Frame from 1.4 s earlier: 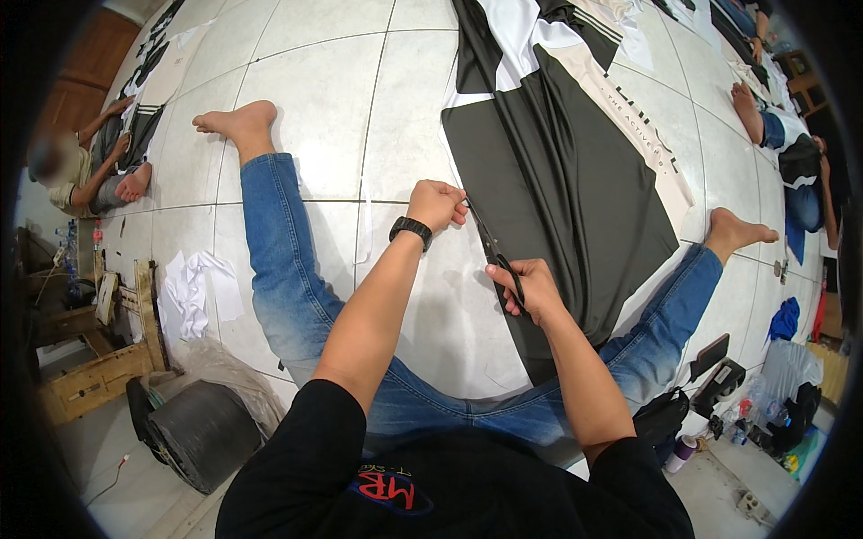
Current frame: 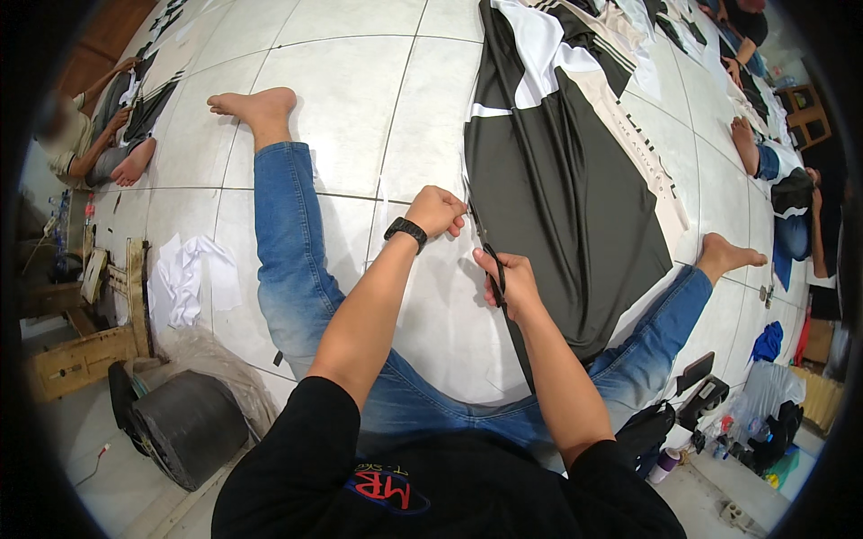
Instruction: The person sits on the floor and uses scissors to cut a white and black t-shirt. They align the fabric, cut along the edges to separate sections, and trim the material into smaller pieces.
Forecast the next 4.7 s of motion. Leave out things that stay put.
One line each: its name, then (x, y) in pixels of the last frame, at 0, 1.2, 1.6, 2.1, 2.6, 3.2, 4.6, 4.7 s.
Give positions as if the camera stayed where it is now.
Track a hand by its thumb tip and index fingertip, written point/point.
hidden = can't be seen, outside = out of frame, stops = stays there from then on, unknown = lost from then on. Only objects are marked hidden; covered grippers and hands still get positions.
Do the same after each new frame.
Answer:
black scissors: (489, 253) (482, 227) (478, 220) (475, 211) (473, 197) (472, 195) (678, 407) (741, 429)
black, white and cream PLAYCE t-shirt fabric: (566, 182) (560, 165) (557, 162) (552, 162) (549, 160) (547, 159) (600, 215) (601, 250)
left hand: (465, 207)/(462, 213) (468, 209)/(466, 217) (463, 215)/(463, 222) (456, 212)/(456, 222) (450, 213)/(450, 222) (448, 216)/(447, 223) (476, 119)/(510, 121) (441, 85)/(478, 82)
right hand: (476, 250)/(487, 276) (471, 221)/(478, 248) (463, 212)/(469, 239) (458, 197)/(463, 223) (456, 180)/(462, 207) (453, 178)/(460, 204) (642, 462)/(658, 410) (690, 482)/(720, 432)

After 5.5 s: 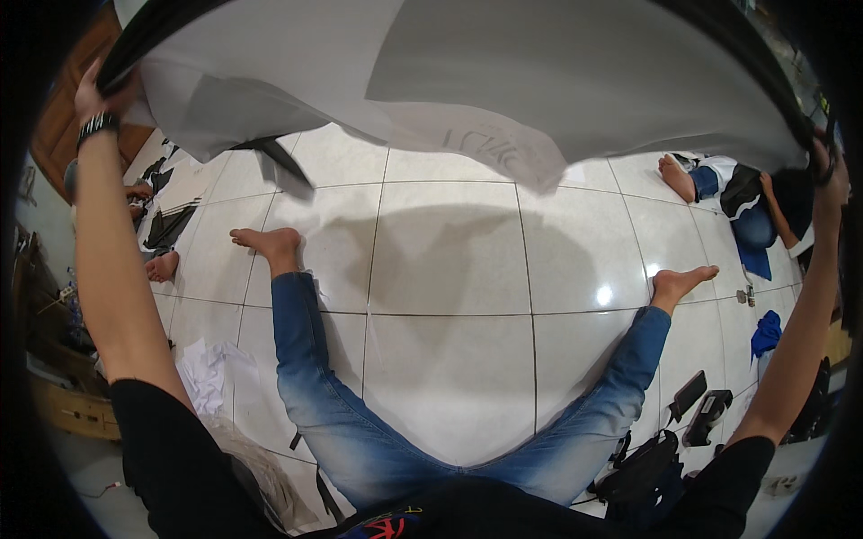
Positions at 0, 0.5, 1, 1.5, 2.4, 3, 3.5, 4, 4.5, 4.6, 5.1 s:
black scissors: hidden (635, 236) (556, 282) (565, 302) (470, 413) (465, 404) (466, 402) (462, 390) (461, 373) (461, 373) (460, 357)
black, white and cream PLAYCE t-shirt fabric: (452, 81) (434, 218) (430, 245) (429, 264) (428, 286) (424, 287) (423, 287) (421, 288) stops
left hand: (109, 61)/(120, 53) (238, 264)/(236, 266) (264, 302)/(251, 288) (278, 317)/(246, 319) (435, 355)/(431, 322) (439, 363)/(430, 324) unknown
right hand: (815, 139)/(815, 126) (629, 267)/(633, 252) (551, 301)/(570, 288) (555, 321)/(577, 309) (475, 418)/(468, 428) (459, 409)/(459, 418) (456, 406)/(458, 419) (453, 393)/(460, 412) (453, 375)/(459, 397) (451, 375)/(458, 397) (452, 357)/(453, 375)

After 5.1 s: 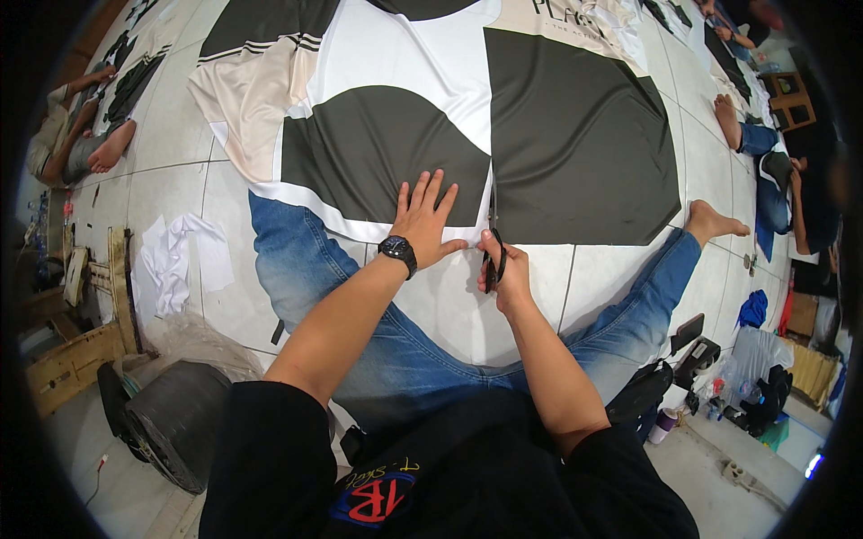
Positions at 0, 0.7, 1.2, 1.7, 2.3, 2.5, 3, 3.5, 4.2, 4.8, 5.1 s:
black scissors: (494, 232) (495, 209) (497, 191) (495, 168) (497, 142) (496, 147) (496, 125) (495, 101) (494, 86) (492, 71) (492, 66)
black, white and cream PLAYCE t-shirt fabric: (450, 128) (449, 121) (448, 117) (445, 112) (441, 110) (440, 109) hidden hidden (435, 99) stops
right hand: (486, 231)/(480, 251) (489, 206)/(484, 229) (490, 188)/(486, 212) (486, 162)/(485, 190) (486, 136)/(489, 167) (483, 140)/(487, 167) (484, 116)/(487, 145) (485, 94)/(488, 121) (482, 78)/(485, 103) (481, 63)/(486, 84) (480, 57)/(486, 82)

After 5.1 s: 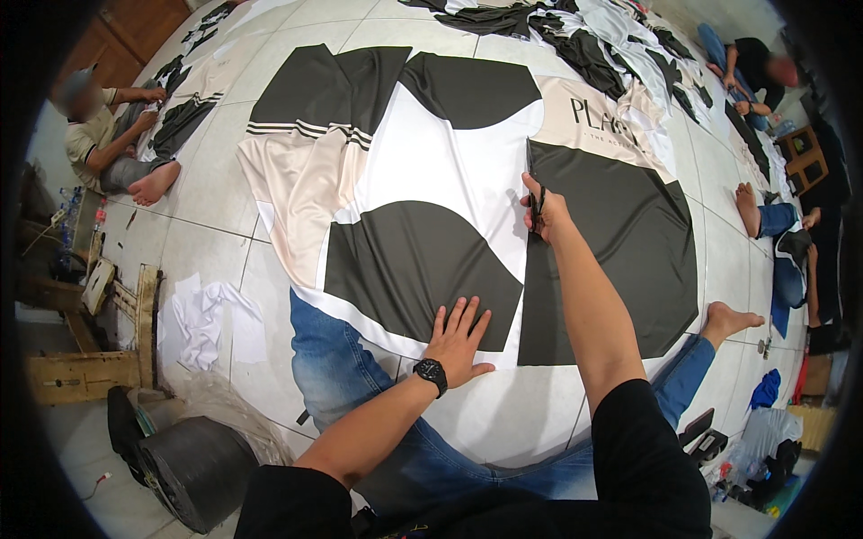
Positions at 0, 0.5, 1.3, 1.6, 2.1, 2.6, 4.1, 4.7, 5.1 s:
black scissors: (533, 182) (538, 201) (633, 319) (637, 328) (617, 374) (645, 339) (524, 359) (524, 357) (529, 342)
black, white and cream PLAYCE t-shirt fabric: (476, 213) (476, 213) (542, 257) (546, 266) (536, 286) (546, 302) (533, 293) stops
right hand: (523, 174)/(526, 198) (531, 198)/(533, 221) (618, 342)/(646, 327) (624, 348)/(652, 331) (601, 373)/(611, 364) (624, 356)/(649, 351) (521, 367)/(512, 379) (515, 362)/(510, 377) (523, 350)/(514, 365)

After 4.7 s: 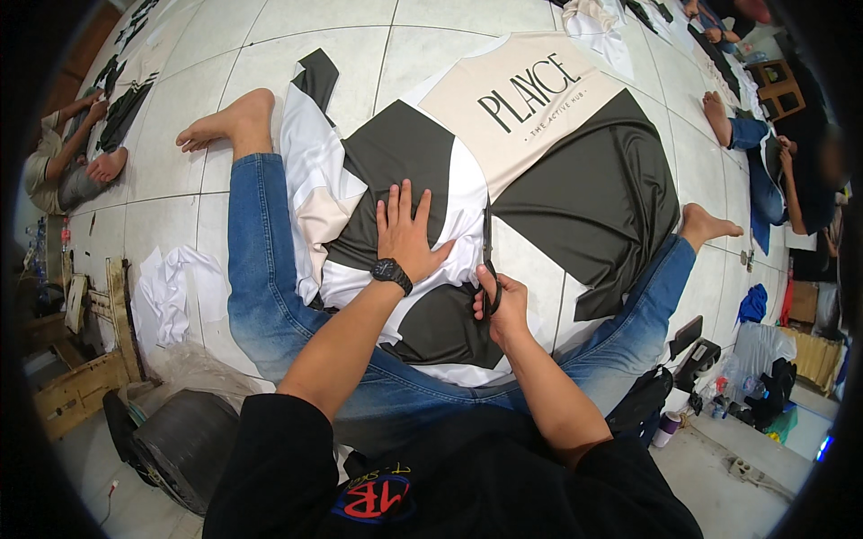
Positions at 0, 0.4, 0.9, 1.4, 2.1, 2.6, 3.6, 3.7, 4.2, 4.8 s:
black scissors: (488, 260) (492, 244) (495, 237) (501, 231) (506, 209) (508, 200) (501, 169) (504, 170) (488, 153) (477, 142)
black, white and cream PLAYCE t-shirt fabric: (485, 195) (481, 189) (479, 189) (482, 185) (483, 182) (484, 180) (480, 179) (479, 179) hidden hidden
right hand: (479, 266)/(478, 285) (486, 252)/(481, 271) (490, 244)/(489, 264) (496, 238)/(494, 256) (504, 221)/(515, 242) (504, 209)/(518, 229) (499, 179)/(515, 195) (499, 180)/(516, 195) (487, 163)/(504, 180) (473, 149)/(492, 165)

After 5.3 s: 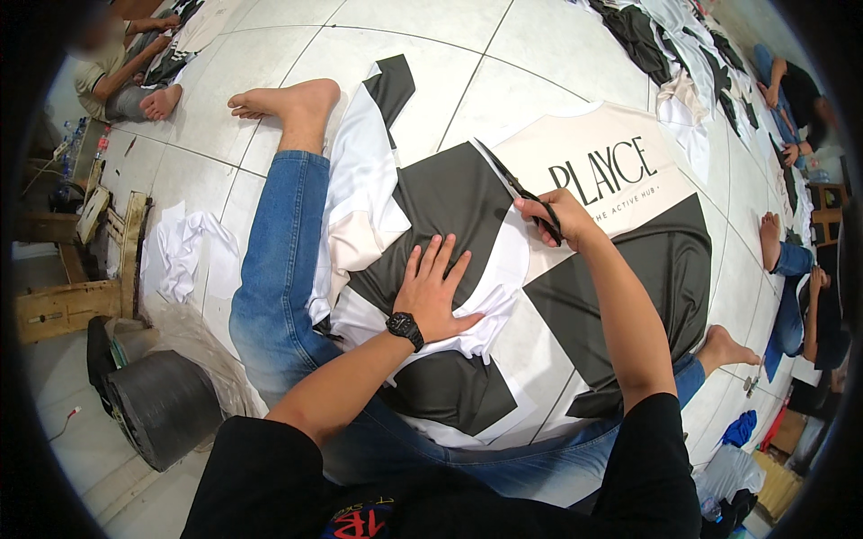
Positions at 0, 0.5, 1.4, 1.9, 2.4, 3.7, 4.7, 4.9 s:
black scissors: (525, 194) (525, 203) (612, 258) (697, 281) (604, 294) (540, 425) (511, 390) (511, 390)
black, white and cream PLAYCE t-shirt fabric: (523, 245) (628, 241) (597, 253) (640, 251) (653, 252) (625, 268) stops
white and black fabric offcut: hidden (407, 277) (379, 269) stops
left hand: (477, 314)/(467, 252) (441, 280)/(414, 226) (467, 249)/(452, 205) (463, 188)/(459, 163) (597, 156)/(598, 130) (490, 302)/(501, 259) (498, 343)/(494, 343) (497, 343)/(493, 343)
right hand: (517, 200)/(531, 222) (523, 232)/(544, 226) (602, 286)/(633, 261) (685, 294)/(710, 279) (587, 320)/(618, 300) (550, 431)/(531, 434) (503, 402)/(499, 406) (500, 401)/(499, 407)

